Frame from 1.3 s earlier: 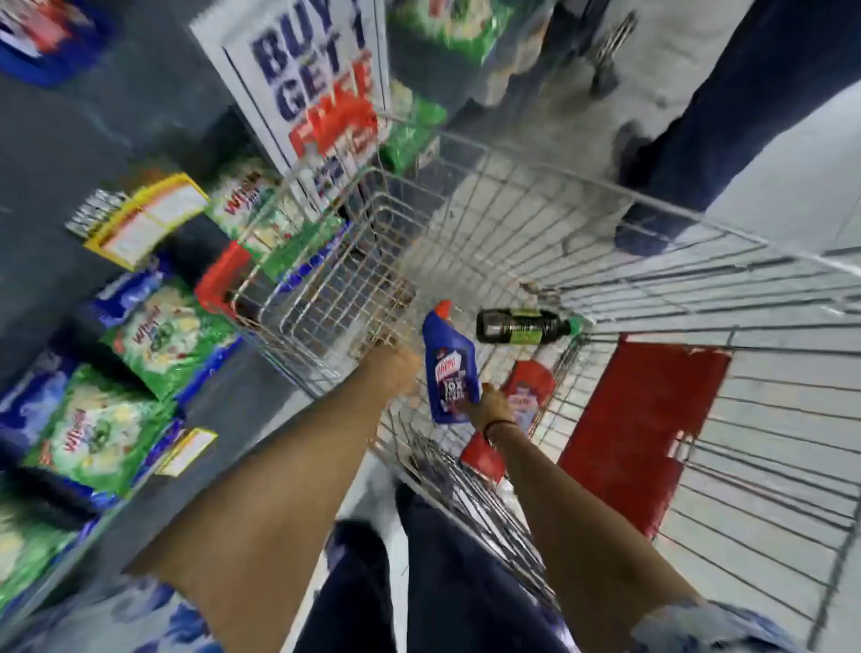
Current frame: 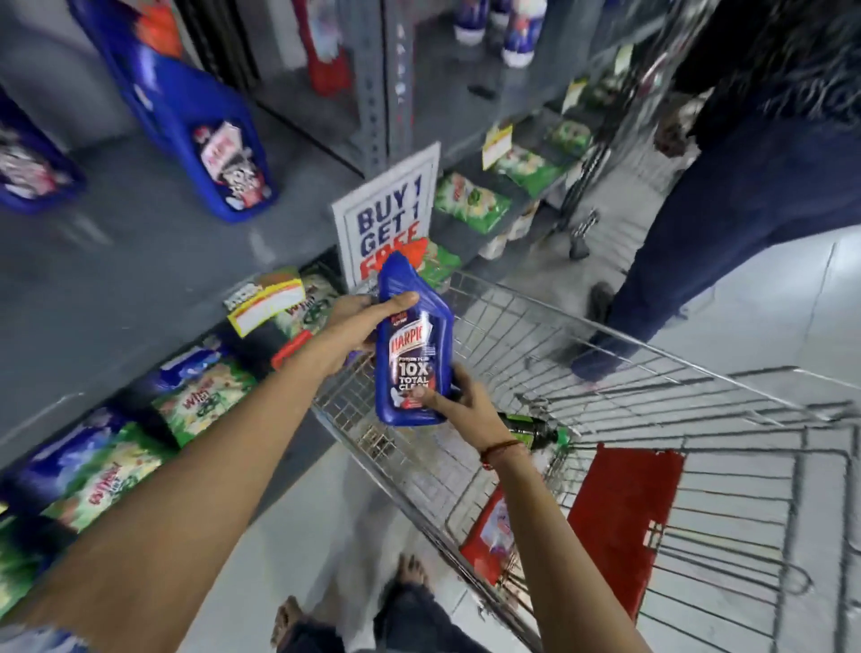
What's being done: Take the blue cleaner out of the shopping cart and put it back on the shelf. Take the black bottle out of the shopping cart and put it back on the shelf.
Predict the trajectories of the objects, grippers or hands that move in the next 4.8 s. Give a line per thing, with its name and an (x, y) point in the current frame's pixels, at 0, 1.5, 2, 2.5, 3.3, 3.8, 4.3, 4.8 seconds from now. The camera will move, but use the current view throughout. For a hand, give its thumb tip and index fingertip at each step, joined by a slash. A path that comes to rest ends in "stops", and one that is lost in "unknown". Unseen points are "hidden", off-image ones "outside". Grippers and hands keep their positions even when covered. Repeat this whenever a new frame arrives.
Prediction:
blue Harpic cleaner bottle: (412, 345) (25, 185) stops
black bottle with green cap: (527, 431) (527, 431) (527, 431) (521, 428) (491, 377) (389, 341) (8, 299) outside
left hand: (416, 301)/(406, 313) (163, 293)/(142, 276) (483, 407)/(479, 384) (493, 447)/(497, 409) (489, 418)/(479, 407) (417, 390)/(393, 375) (92, 365)/(58, 354) outside
right hand: (420, 398)/(427, 370) (339, 289)/(344, 284) (527, 429)/(530, 440) (545, 413)/(542, 430) (513, 325)/(506, 328) (370, 263)/(371, 279) outside outside

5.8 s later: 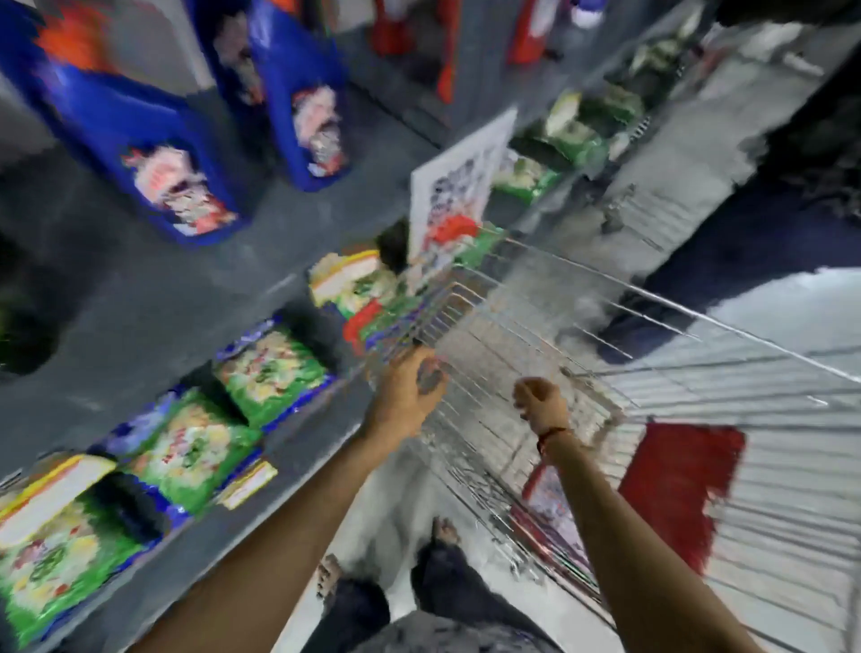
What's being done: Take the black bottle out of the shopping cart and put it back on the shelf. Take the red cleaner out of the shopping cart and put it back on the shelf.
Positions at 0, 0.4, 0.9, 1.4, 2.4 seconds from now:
red Harpic cleaner bottle: (549, 505) (549, 505) (540, 489) (536, 472) (432, 304)
left hand: (445, 378)/(438, 365) (548, 425)/(542, 415) (554, 439)/(548, 442) (560, 428)/(557, 444) (434, 249)/(439, 266)
right hand: (517, 394)/(512, 398) (563, 496)/(566, 503) (531, 470)/(544, 498) (532, 472)/(547, 478) (425, 365)/(436, 337)

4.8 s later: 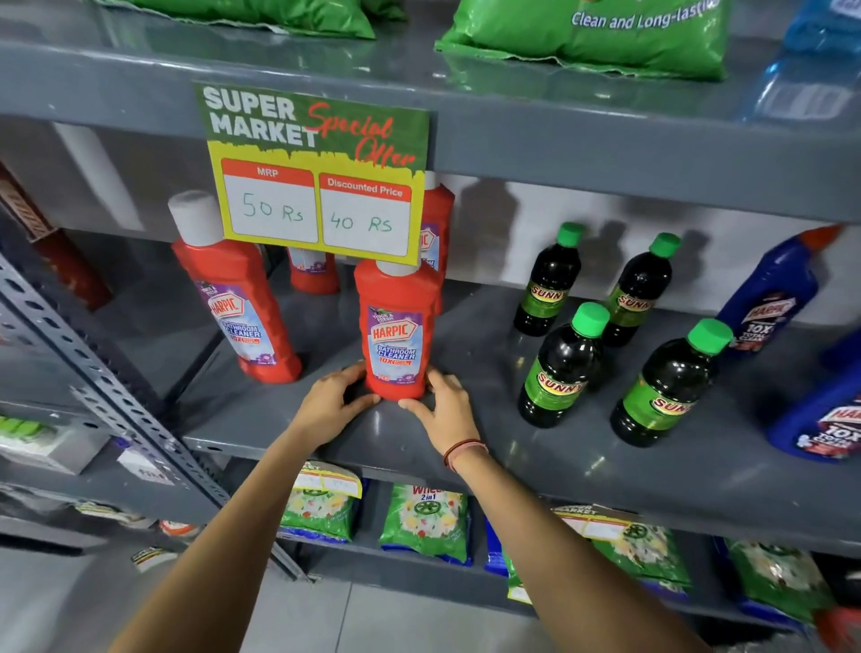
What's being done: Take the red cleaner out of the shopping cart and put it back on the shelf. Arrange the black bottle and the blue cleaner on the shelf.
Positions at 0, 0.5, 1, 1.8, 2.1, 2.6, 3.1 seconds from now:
left hand: (380, 396)/(375, 367) (367, 406)/(350, 381) (626, 459)/(609, 410) (631, 437)/(623, 398) (701, 474)/(703, 467) (792, 453)/(771, 425) (803, 463)/(781, 438)
right hand: (402, 401)/(419, 370) (450, 426)/(461, 401) (651, 454)/(675, 407) (660, 446)/(679, 402) (794, 477)/(814, 461) (828, 466)/(853, 428) (829, 469)/(843, 436)

